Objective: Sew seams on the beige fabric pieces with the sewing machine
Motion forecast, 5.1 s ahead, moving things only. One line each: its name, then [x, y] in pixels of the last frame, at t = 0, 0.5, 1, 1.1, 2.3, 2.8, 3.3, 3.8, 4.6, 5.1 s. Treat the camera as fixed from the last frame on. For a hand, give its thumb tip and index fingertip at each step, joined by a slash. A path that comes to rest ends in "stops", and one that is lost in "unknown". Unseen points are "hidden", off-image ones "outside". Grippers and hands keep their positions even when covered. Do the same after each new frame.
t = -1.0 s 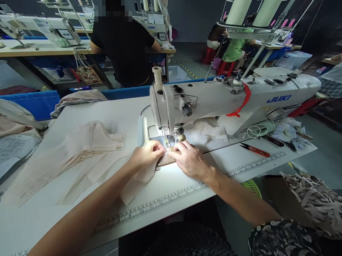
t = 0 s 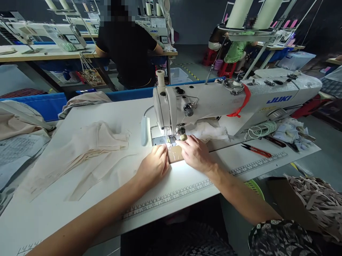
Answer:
long beige mesh fabric panel: [97, 175] [97, 175] [97, 175] [97, 175] [94, 193] [141, 234] hidden hidden hidden hidden
long beige mesh fabric panel: [135, 171] [135, 170] [133, 167] [133, 166] [131, 192] [153, 222] hidden hidden hidden hidden
small sheer fabric piece: [173, 149] [173, 149] [173, 147] [173, 147] [146, 232] [178, 212] hidden hidden hidden hidden
small sheer fabric piece: hidden hidden hidden hidden hidden hidden [206, 134] [201, 134] [202, 135] [197, 141]
left hand: [167, 158]/[170, 150] [168, 155]/[169, 148] [169, 156]/[168, 147] [169, 156]/[168, 148] [125, 188]/[117, 196] unknown
right hand: [185, 146]/[178, 146] [185, 146]/[179, 147] [181, 134]/[181, 140] [181, 135]/[182, 140] [157, 224]/[149, 214] [186, 204]/[184, 203] [220, 132]/[215, 133] [207, 133]/[206, 131] [208, 135]/[207, 133] [205, 139]/[200, 138]

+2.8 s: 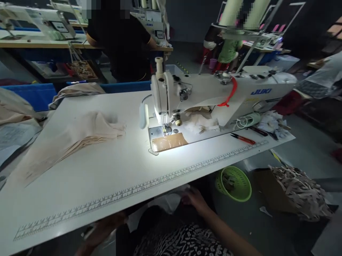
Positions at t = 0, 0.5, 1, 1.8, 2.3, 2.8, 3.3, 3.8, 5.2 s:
small sheer fabric piece: hidden [200, 126] [196, 126] [197, 126] [192, 131] [165, 144] [163, 145] stops
long beige mesh fabric panel: hidden hidden hidden hidden hidden hidden hidden [72, 143] [73, 135]
right hand: [181, 191]/[179, 191] [213, 124]/[208, 125] [201, 126]/[200, 124] [202, 127]/[201, 126] [199, 129]/[195, 129] [173, 155]/[172, 159] [166, 157]/[161, 150] [167, 147]/[164, 144] [169, 146]/[165, 144]

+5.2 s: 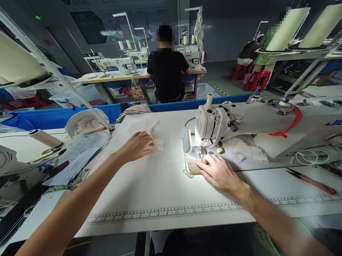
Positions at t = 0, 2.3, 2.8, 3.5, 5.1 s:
small sheer fabric piece: [194, 167] [194, 167] [198, 166] [202, 162] [192, 164]
long beige mesh fabric panel: [128, 146] [171, 167] [179, 170] [174, 171] [179, 177]
left hand: [153, 151]/[152, 149] [195, 159]/[190, 159] [193, 170]/[199, 164] [198, 166]/[195, 159] [180, 154]/[174, 162]
right hand: [202, 168]/[197, 165] [200, 169]/[199, 166] [201, 168]/[198, 166] [211, 158]/[208, 159] [200, 164]/[199, 165]

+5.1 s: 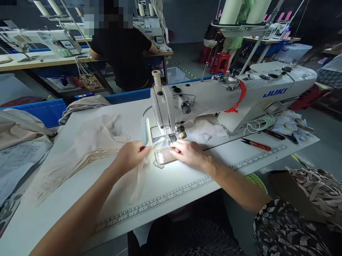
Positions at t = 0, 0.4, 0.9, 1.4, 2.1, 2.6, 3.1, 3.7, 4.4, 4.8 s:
long beige mesh fabric panel: [140, 174] [145, 191] [104, 192] [97, 190] stops
long beige mesh fabric panel: hidden hidden hidden [76, 152] [78, 153] [82, 155] [83, 154] [126, 178] [140, 176] [141, 174]
left hand: [150, 147]/[144, 156] [150, 165]/[150, 172] [122, 165]/[120, 169] [113, 141]/[117, 143] [114, 144]/[120, 141] [116, 142]/[118, 144] [94, 134]/[97, 135] [134, 158]/[133, 164] [165, 148]/[163, 151] [166, 147]/[163, 151]
right hand: [172, 151]/[172, 153] [159, 163]/[167, 164] [171, 151]/[172, 156] [181, 147]/[179, 151] [184, 152]/[180, 155] [175, 148]/[172, 152] [177, 166]/[173, 163] [173, 160]/[173, 158] [173, 158]/[170, 155] [178, 153]/[177, 156]

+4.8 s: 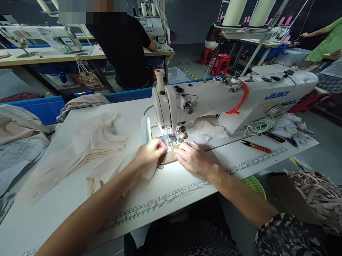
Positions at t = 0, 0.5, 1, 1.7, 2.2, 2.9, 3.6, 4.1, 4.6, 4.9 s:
small sheer fabric piece: [169, 155] [167, 156] [171, 154] [174, 150] [175, 148] [173, 148] [186, 254] [172, 213] hidden hidden
long beige mesh fabric panel: [103, 173] [103, 173] [103, 173] [103, 173] [103, 173] [103, 173] [119, 218] [128, 243] hidden hidden
long beige mesh fabric panel: [140, 174] [138, 176] [134, 172] [134, 169] [134, 168] [134, 166] outside [145, 228] hidden hidden
left hand: [165, 148]/[163, 152] [164, 147]/[164, 148] [167, 160]/[170, 152] [169, 154]/[170, 152] [169, 154]/[170, 155] [163, 147]/[166, 143] unknown
right hand: [177, 154]/[176, 157] [175, 155]/[172, 153] [176, 153]/[172, 151] [182, 146]/[177, 146] [180, 134]/[183, 141] [181, 138]/[182, 143] [184, 243]/[180, 243] [180, 211]/[178, 208] [212, 131]/[208, 132] [205, 128]/[203, 129]

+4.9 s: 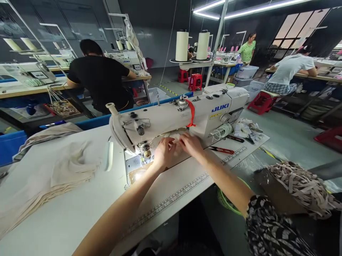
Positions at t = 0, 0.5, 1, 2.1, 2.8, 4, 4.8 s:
small sheer fabric piece: [175, 146] [177, 146] [172, 154] [158, 165] [140, 178] [141, 178] [146, 176]
long beige mesh fabric panel: hidden hidden hidden [34, 197] [103, 199] [107, 201] [106, 204]
left hand: [173, 147]/[175, 143] [175, 139]/[174, 143] [132, 172]/[131, 178] [80, 179]/[78, 183] [140, 166]/[135, 175] [144, 167]/[142, 171] [139, 175]/[147, 173]
right hand: [180, 141]/[179, 142] [181, 143]/[180, 143] [183, 144]/[183, 144] [167, 159]/[162, 158] [145, 180]/[148, 177] [148, 178]/[150, 178] [150, 176]/[151, 176]

